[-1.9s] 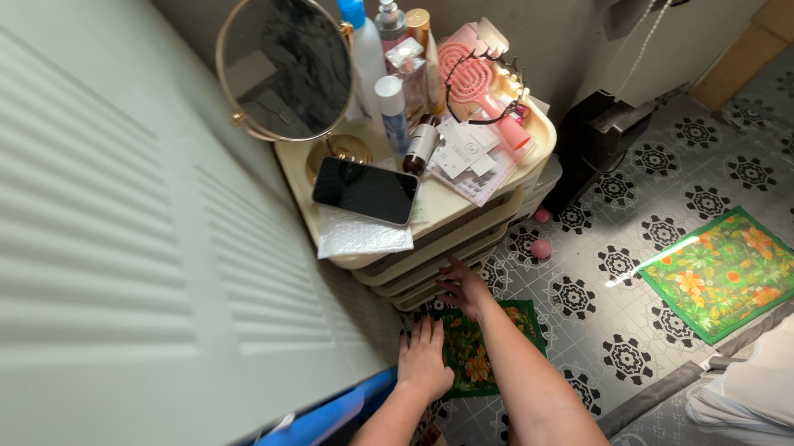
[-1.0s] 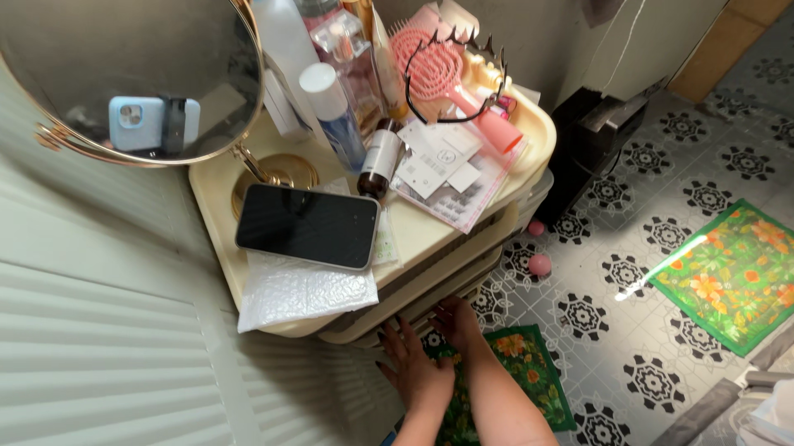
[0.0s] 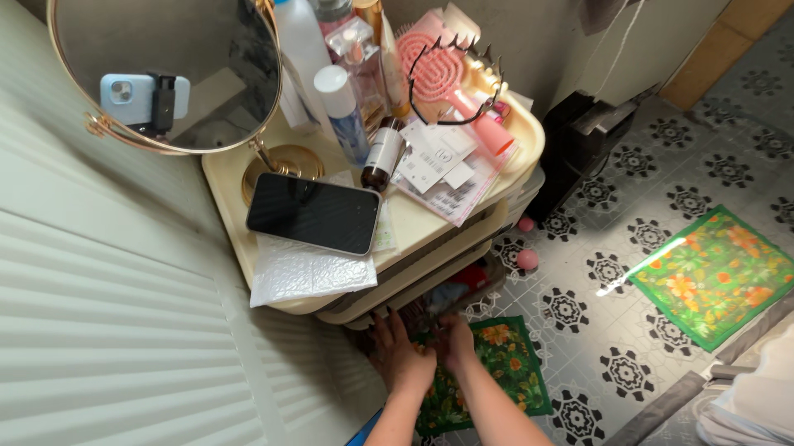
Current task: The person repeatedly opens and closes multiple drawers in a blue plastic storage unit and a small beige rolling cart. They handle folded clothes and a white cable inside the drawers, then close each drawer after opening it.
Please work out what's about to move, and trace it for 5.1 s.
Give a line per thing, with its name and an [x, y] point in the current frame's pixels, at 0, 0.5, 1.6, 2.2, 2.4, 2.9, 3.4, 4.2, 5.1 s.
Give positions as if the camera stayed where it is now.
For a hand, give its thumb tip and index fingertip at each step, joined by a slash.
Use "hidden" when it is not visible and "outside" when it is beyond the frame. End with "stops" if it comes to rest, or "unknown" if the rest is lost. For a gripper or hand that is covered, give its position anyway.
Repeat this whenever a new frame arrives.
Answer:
beige cart drawer: [444, 297] [416, 306] hidden hidden hidden hidden hidden hidden hidden
left hand: [429, 350]/[388, 308] [419, 369]/[379, 326] outside outside outside outside outside outside outside
right hand: [443, 317]/[446, 306] [426, 299]/[428, 283] outside outside outside outside outside outside/[355, 444] outside

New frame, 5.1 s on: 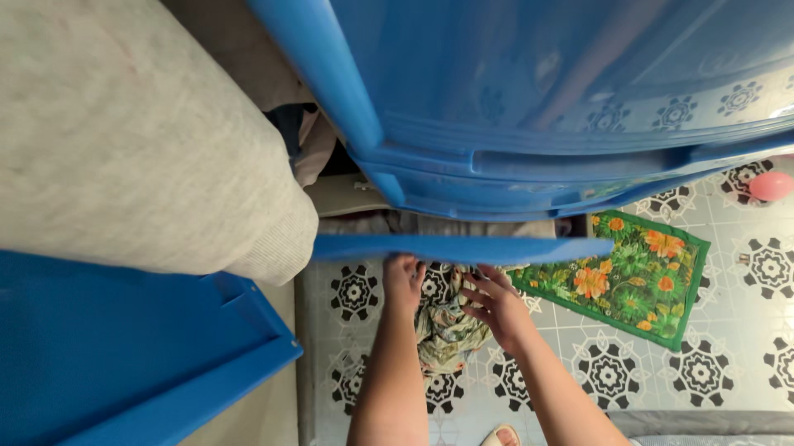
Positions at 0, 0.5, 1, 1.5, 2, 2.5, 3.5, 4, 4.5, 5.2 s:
wide blue drawer: [440, 244] [431, 312] [451, 303] [460, 230] [345, 297] stops
blue drawer with maroon and white clothes: [521, 195] [521, 195] [521, 195] [521, 195] [521, 195] [486, 219] [496, 322] [493, 313] [490, 265] [482, 262]
left hand: [409, 251]/[405, 257] [401, 345]/[406, 345] [402, 324]/[419, 320] [389, 235]/[393, 234] [398, 238]/[400, 236] [439, 239]/[426, 224] [359, 326]/[380, 319] [473, 315]/[467, 301] [488, 277]/[460, 224] [492, 299]/[457, 283]
right hand: [483, 279]/[482, 267] [494, 378]/[486, 373] [510, 345]/[483, 342] [507, 243]/[474, 234] [494, 244]/[484, 233] [518, 232]/[514, 227] [510, 369]/[505, 355] [535, 350]/[509, 333] [534, 292]/[508, 269] [511, 313]/[505, 278]

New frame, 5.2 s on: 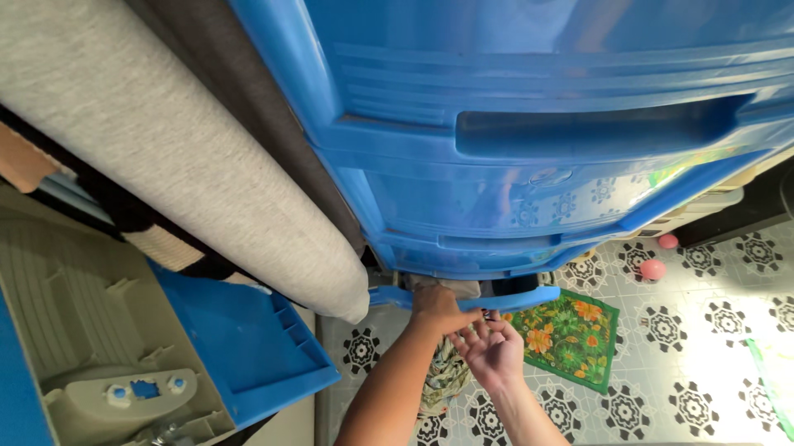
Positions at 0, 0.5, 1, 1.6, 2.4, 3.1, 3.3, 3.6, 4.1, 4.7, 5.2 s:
blue drawer with dark clothes: [478, 260] [478, 260] [478, 260] [465, 268] [522, 356] [583, 351] [560, 375] outside stops
blue drawer with cables: [515, 202] [515, 202] [515, 202] [515, 202] [515, 202] [515, 202] [515, 202] [515, 202] [498, 223] outside outside
left hand: [479, 317]/[453, 310] [441, 338]/[432, 304] [445, 360]/[437, 326] [431, 398]/[421, 359] [463, 353]/[433, 298] [450, 300]/[417, 238] [443, 302]/[416, 241] [449, 319]/[417, 253] [432, 350]/[407, 271] outside/[455, 443] outside
right hand: [491, 324]/[486, 303] [489, 289]/[475, 276] [502, 273]/[498, 269] [493, 275]/[486, 270] [529, 362]/[565, 346] [509, 288]/[568, 262] [510, 292]/[571, 263] [524, 285]/[520, 267] [517, 247]/[501, 238] [520, 436]/[510, 398] outside

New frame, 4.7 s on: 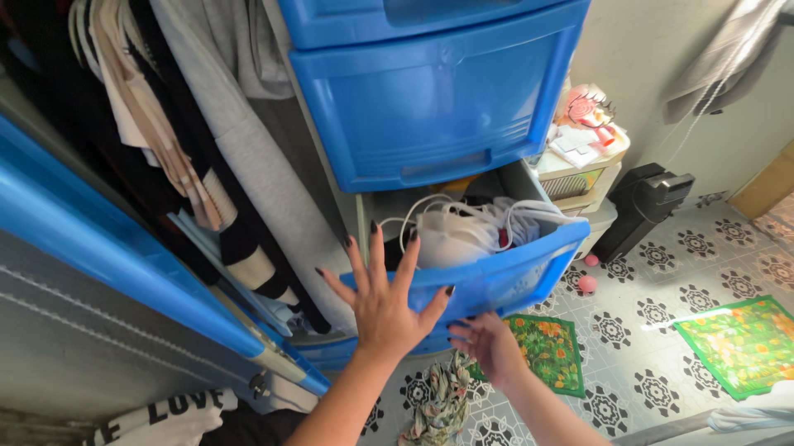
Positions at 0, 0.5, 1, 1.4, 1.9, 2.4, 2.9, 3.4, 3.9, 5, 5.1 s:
blue drawer with cables: [469, 266] [464, 274] [450, 270] [452, 282] [446, 263] [442, 244] [438, 219] [431, 217] stops
blue drawer with papers and small items: [434, 105] [434, 105] [434, 105] [434, 105] [434, 105] [434, 105] [434, 105] [451, 114] [494, 172] [450, 121] [445, 113]
white cable: [478, 218] [478, 218] [453, 223] [414, 228] [424, 206] [423, 195] hidden hidden hidden hidden hidden
left hand: [445, 289]/[416, 240] [455, 307]/[433, 256] [459, 315]/[438, 247] [450, 322]/[457, 281] [455, 288]/[475, 259] [457, 265]/[457, 213] [454, 220]/[451, 177] [442, 262]/[431, 213] [498, 260]/[483, 191] [478, 127]/[455, 53] [476, 121]/[452, 44]
right hand: [475, 319]/[467, 308] [485, 348]/[477, 344] [531, 205]/[527, 198] [442, 234]/[431, 221] [470, 224]/[449, 198] [463, 201]/[456, 190] [477, 179]/[469, 168] [458, 161]/[452, 174] [508, 258]/[495, 258] [458, 192]/[454, 190] [458, 184]/[448, 176]

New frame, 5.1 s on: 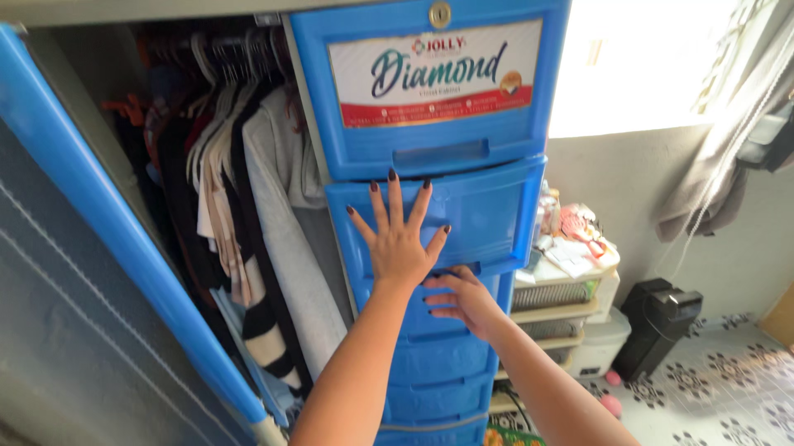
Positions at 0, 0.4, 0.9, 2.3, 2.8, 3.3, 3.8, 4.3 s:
blue drawer with papers and small items: [437, 225] [405, 230] stops
blue wardrobe door: [136, 254] [136, 254] [136, 254] [234, 276] [231, 272] [232, 281] [226, 282] [238, 268]
left hand: [446, 229]/[426, 184] [440, 220]/[418, 177] [400, 212]/[372, 168] [322, 274]/[302, 249] [330, 276]/[285, 244] [310, 302]/[261, 272] [313, 299]/[267, 274] [338, 279]/[310, 255]
right hand: [441, 274]/[437, 270] [457, 198]/[453, 176] [448, 145]/[435, 160] [322, 309]/[326, 292] [359, 332]/[355, 328] [338, 362]/[336, 354] [330, 306]/[304, 303] [373, 316]/[378, 305]

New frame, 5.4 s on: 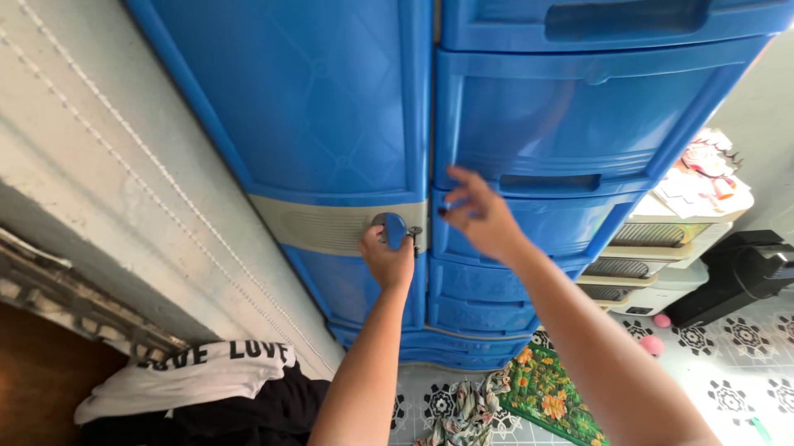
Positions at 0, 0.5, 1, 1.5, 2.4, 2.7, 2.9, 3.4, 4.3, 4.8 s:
blue wardrobe door: [335, 161] [329, 168] [285, 246] [243, 258] [248, 259] [248, 257] [246, 261] [257, 261] [268, 254] [261, 249]
small keys: [413, 237] [413, 237] hidden hidden [290, 375] [285, 370] [284, 372] [293, 376] hidden hidden
left hand: [407, 235]/[381, 227] [415, 249]/[383, 224] [348, 321]/[312, 293] [313, 352]/[286, 315] [279, 352]/[281, 318] [276, 346]/[276, 339] [289, 358]/[300, 357] [285, 349]/[299, 366] [306, 350]/[308, 354] [312, 353]/[313, 354]
right hand: [446, 216]/[452, 168] [443, 291]/[447, 251] [396, 345]/[392, 302] [342, 353]/[331, 339] [339, 355]/[324, 343] [333, 361]/[320, 343] [335, 355]/[319, 343] [337, 343]/[327, 352] [343, 342]/[334, 348] [353, 340]/[337, 345]

